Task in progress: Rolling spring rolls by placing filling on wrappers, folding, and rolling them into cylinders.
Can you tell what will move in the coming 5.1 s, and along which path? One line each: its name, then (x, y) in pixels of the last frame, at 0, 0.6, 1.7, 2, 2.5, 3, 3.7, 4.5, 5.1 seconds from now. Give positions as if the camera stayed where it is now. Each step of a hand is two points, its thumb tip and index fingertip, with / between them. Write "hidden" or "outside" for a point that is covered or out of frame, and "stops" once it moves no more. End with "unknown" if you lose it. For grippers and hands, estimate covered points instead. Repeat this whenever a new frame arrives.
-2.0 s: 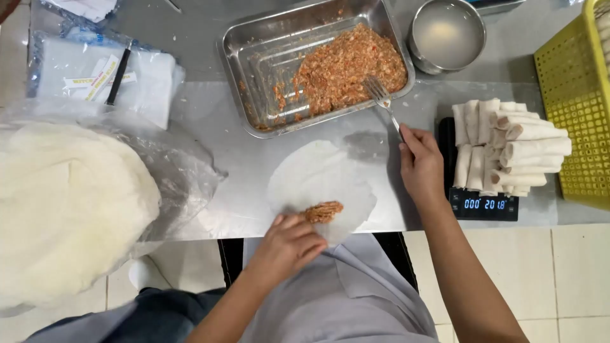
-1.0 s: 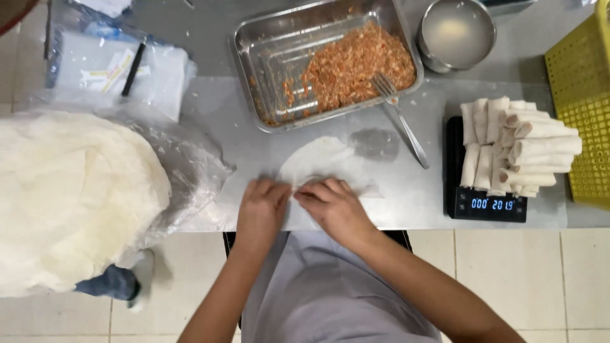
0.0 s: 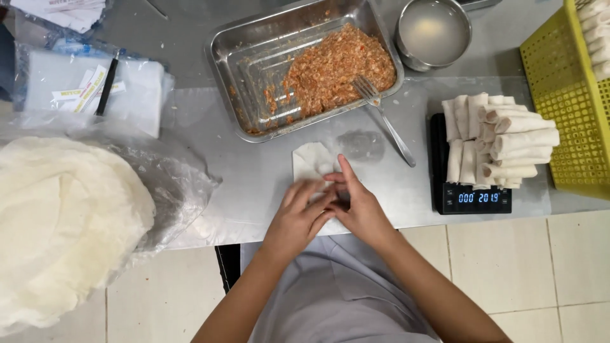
spring roll (wrapper with meat filling): (315, 176) (320, 203) (318, 194) (315, 192) (322, 194) (314, 174) (551, 171) (503, 73) (503, 73)
left hand: (334, 211)/(334, 193) (316, 230)/(324, 221) (317, 208)/(315, 205) (311, 187)/(307, 191) (311, 201)/(311, 192) (272, 157)/(252, 153) (223, 132)/(216, 119) (180, 183)/(175, 173) (105, 227)/(101, 218)
right hand: (330, 210)/(342, 156) (375, 136)/(376, 106) (323, 211)/(320, 203) (320, 200)/(320, 192) (331, 202)/(326, 190) (323, 183)/(315, 168) (563, 180)/(569, 160) (609, 108)/(583, 78) (408, 294)/(389, 278)

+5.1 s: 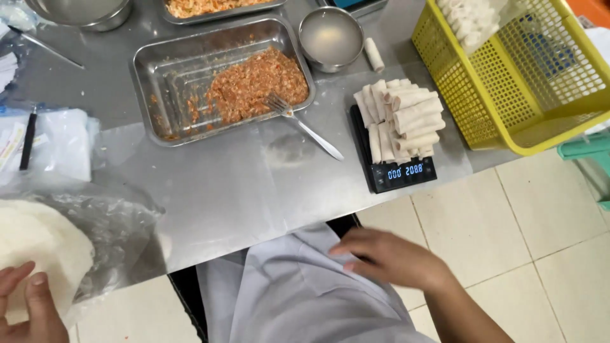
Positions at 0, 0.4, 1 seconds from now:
left hand: (38, 274)/(32, 267) (155, 269)/(154, 256) (265, 269)/(270, 261)
right hand: (344, 266)/(329, 256) (346, 281)/(348, 283) (322, 249)/(325, 251)

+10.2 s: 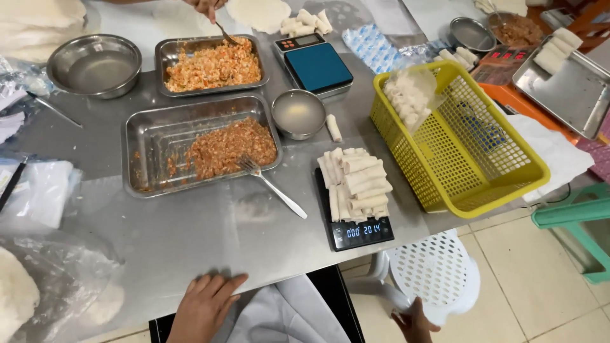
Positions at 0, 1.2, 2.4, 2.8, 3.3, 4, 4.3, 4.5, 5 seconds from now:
metal fork: (274, 189) (274, 189) (262, 182) (273, 182) stops
spring roll (wrapper with meat filling): (334, 128) (334, 128) (334, 128) (334, 128) (341, 127) (407, 195) (412, 199) (419, 216) (415, 241)
round spring roll wrapper: hidden outside (212, 240) (206, 223) (216, 219) (223, 224) stops
rolled spring roll: hidden hidden hidden hidden hidden (373, 192) (379, 189) (402, 198) (394, 229)
left hand: (237, 296)/(244, 276) outside (170, 233)/(171, 219) (223, 212)/(229, 200) (234, 233)/(241, 225) (354, 184)/(358, 180) (356, 180)/(360, 178) (359, 186)/(363, 187) (361, 177)/(371, 171)
right hand: (417, 297)/(419, 299) (293, 313)/(286, 302) (267, 213)/(274, 183) (365, 125)/(364, 121) (335, 126)/(343, 120) (393, 190)/(394, 178) (392, 199)/(397, 188) (418, 202)/(412, 196) (411, 227)/(402, 223)

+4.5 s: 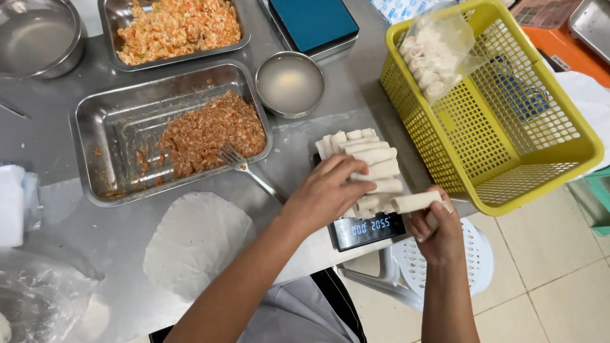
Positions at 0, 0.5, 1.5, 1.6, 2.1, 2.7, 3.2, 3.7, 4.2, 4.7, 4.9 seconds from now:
spring roll (wrapper with meat filling): (435, 217) (428, 246) (338, 318) (356, 312) (401, 193) (434, 229) (425, 223) (377, 172) (381, 168) stops
round spring roll wrapper: (197, 244) (197, 244) (197, 244) (197, 244) (197, 244) (197, 244) (197, 244) (193, 248) (203, 333) (197, 257) (202, 256)
rolled spring roll: (417, 201) (405, 234) (302, 254) (304, 254) (304, 253) (385, 177) (379, 177) hidden hidden hidden hidden
rolled spring roll: hidden hidden (377, 175) (377, 175) (375, 180) (418, 206) (417, 181) stops
left hand: (364, 188)/(369, 189) (366, 181)/(380, 174) (294, 262)/(297, 244) (298, 263)/(298, 241) (300, 263)/(306, 242) (380, 187)/(383, 174) (257, 270)/(261, 263) (219, 290)/(214, 276) (183, 335)/(187, 323) (208, 309)/(195, 288) (217, 310)/(208, 291)
right hand: (435, 201)/(427, 192) (426, 231)/(414, 223) (334, 320)/(325, 298) (352, 310)/(343, 283) (397, 195)/(382, 170) (413, 216)/(426, 205) (422, 237)/(414, 208) (384, 178)/(374, 166) (251, 318)/(217, 292) (265, 254)/(252, 251) (266, 258)/(252, 256)

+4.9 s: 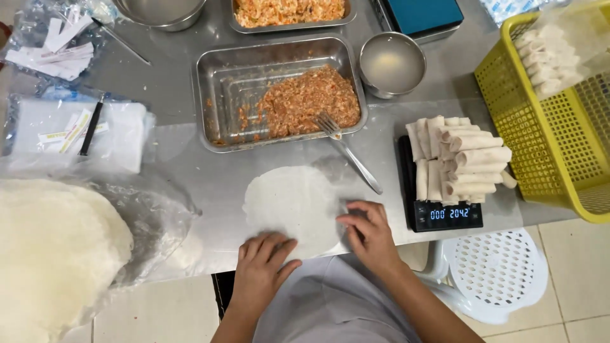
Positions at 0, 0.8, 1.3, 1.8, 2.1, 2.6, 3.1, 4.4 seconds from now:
metal fork: (350, 154) (343, 144) (305, 138) (324, 123) (323, 128) (323, 128) (323, 128) (316, 123)
round spring roll wrapper: (294, 212) (292, 213) (277, 203) (274, 202) (274, 202) (274, 202) (274, 202) (274, 213)
left hand: (300, 262)/(293, 244) (278, 226)/(279, 213) (255, 218)/(252, 200) (291, 231)/(297, 222) (240, 235)/(244, 225) (240, 237)/(247, 229) (241, 238)/(249, 229) (276, 248)/(281, 236)
right hand: (350, 224)/(338, 220) (359, 175)/(366, 154) (334, 161)/(317, 137) (353, 156)/(335, 127) (335, 159)/(333, 141) (443, 184)/(452, 180) (431, 166)/(450, 154) (336, 152)/(333, 136)

